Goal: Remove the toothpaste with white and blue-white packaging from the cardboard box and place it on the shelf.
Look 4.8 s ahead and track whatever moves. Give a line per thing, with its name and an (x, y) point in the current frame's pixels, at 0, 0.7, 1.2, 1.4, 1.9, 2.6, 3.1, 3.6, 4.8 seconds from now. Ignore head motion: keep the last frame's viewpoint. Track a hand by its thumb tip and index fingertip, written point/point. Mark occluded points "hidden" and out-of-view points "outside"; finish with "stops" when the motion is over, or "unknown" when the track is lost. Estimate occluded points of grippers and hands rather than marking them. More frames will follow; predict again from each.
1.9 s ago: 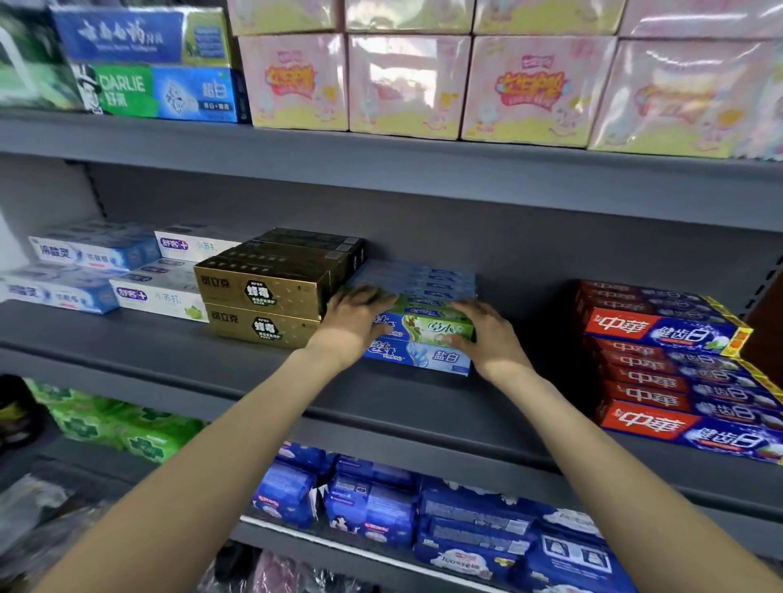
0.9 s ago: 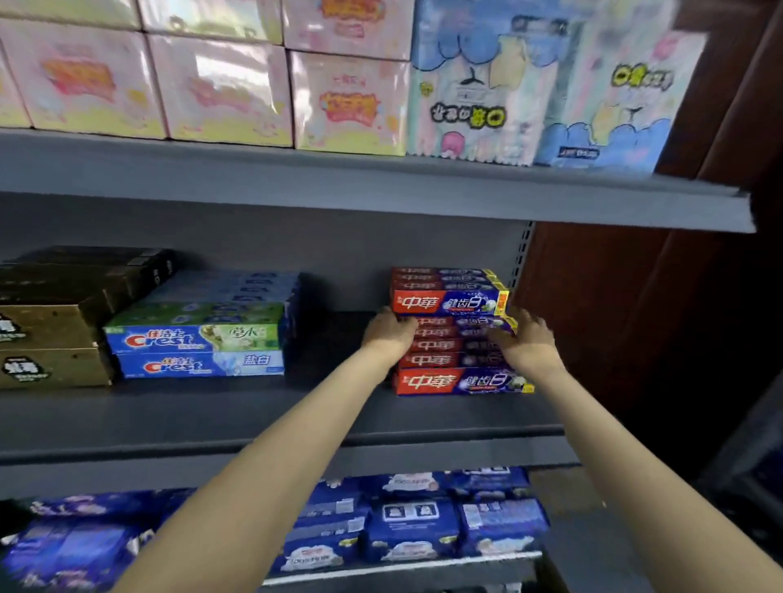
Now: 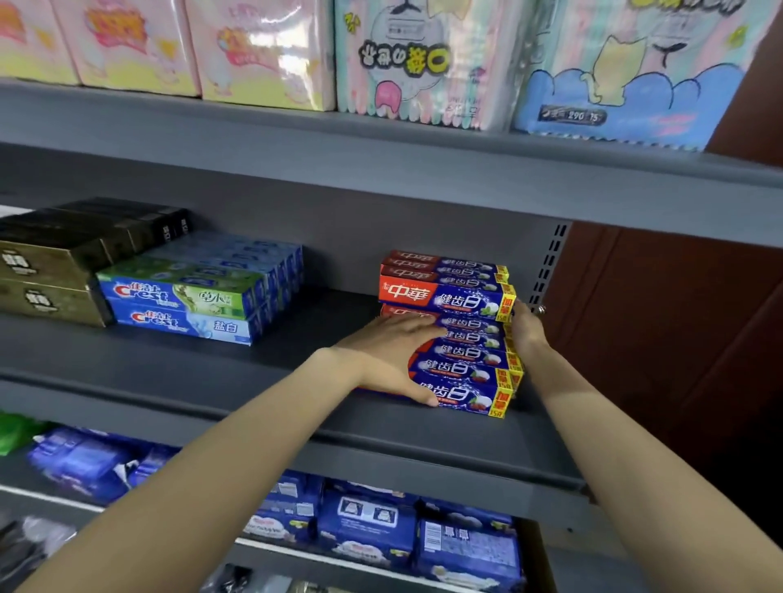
stack of red and blue toothpaste boxes: (449, 333) (356, 316) (337, 316) (331, 317) (319, 315) (338, 316) (340, 317) (335, 316) (312, 313)
left hand: (441, 399)/(451, 320) (340, 385)/(358, 307) (334, 336)/(343, 309) (333, 336)/(334, 308) (313, 331)/(313, 305) (345, 293)/(352, 246) (338, 279)/(342, 245) (318, 272)/(333, 243) (319, 374)/(333, 303)
right hand: (512, 307)/(498, 313) (427, 291)/(424, 298) (403, 296)/(401, 303) (397, 308)/(381, 312) (387, 308)/(368, 314) (414, 310)/(411, 295) (416, 297)/(416, 289) (393, 261)/(387, 266) (335, 330)/(358, 314)

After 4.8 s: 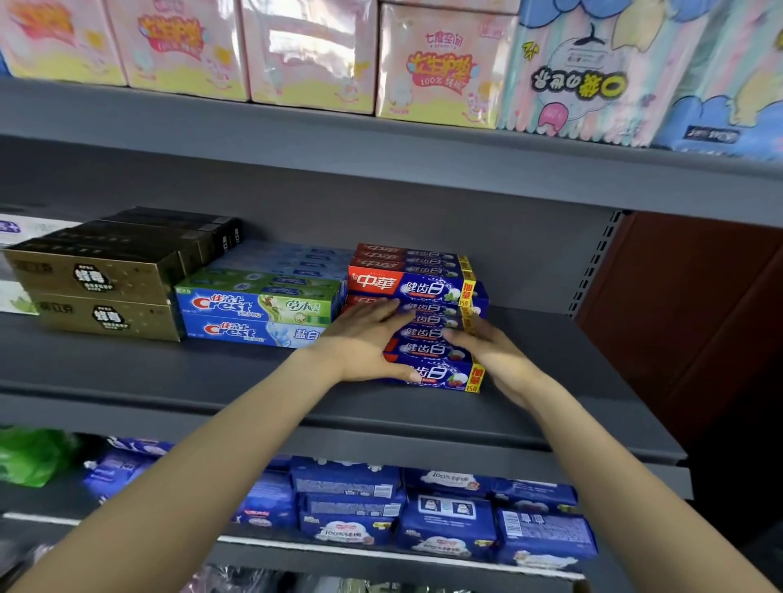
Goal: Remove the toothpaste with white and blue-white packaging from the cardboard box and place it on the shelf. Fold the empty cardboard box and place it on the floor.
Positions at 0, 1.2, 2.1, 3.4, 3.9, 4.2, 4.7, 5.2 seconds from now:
stack of red and blue toothpaste boxes: (415, 317) (403, 314) (395, 336) (395, 336) (395, 336) (395, 336) hidden hidden
left hand: (421, 375)/(418, 306) (387, 356)/(398, 324) outside outside unknown
right hand: (435, 332)/(447, 316) (404, 367)/(416, 322) outside outside unknown

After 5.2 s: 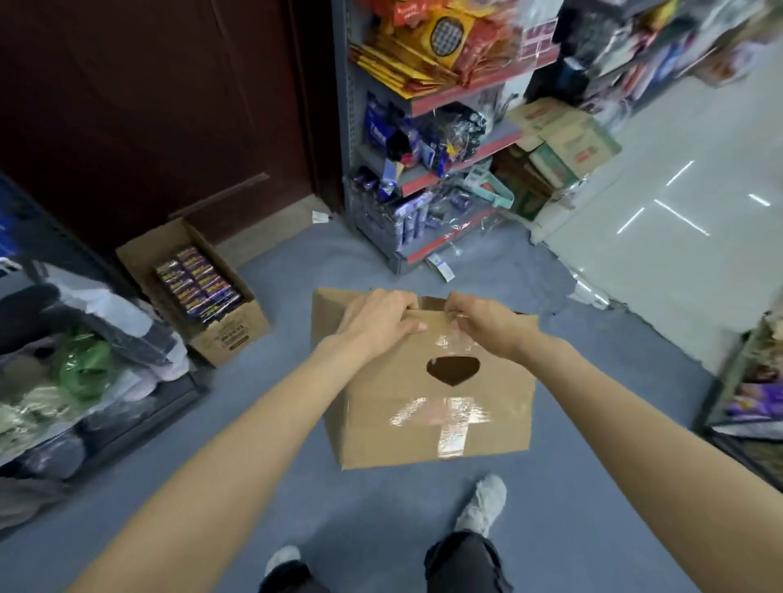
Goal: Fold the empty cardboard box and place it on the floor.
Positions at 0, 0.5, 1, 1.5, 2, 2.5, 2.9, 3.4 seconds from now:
empty brown cardboard box with handle holes: (428, 379) (676, 202) (710, 53) (709, 46) (724, 54) (703, 49) (654, 62) (635, 75)
left hand: (427, 322)/(410, 320) (622, 207)/(612, 186) (677, 92)/(677, 78) (699, 94)/(699, 84) (700, 97)/(697, 88) (677, 99)/(669, 93) (619, 119)/(617, 118) (602, 132)/(600, 126)
right hand: (456, 320)/(449, 311) (648, 197)/(638, 179) (694, 97)/(696, 86) (712, 102)/(706, 91) (711, 111)/(706, 98) (689, 112)/(685, 100) (649, 107)/(636, 107) (628, 114)/(614, 114)

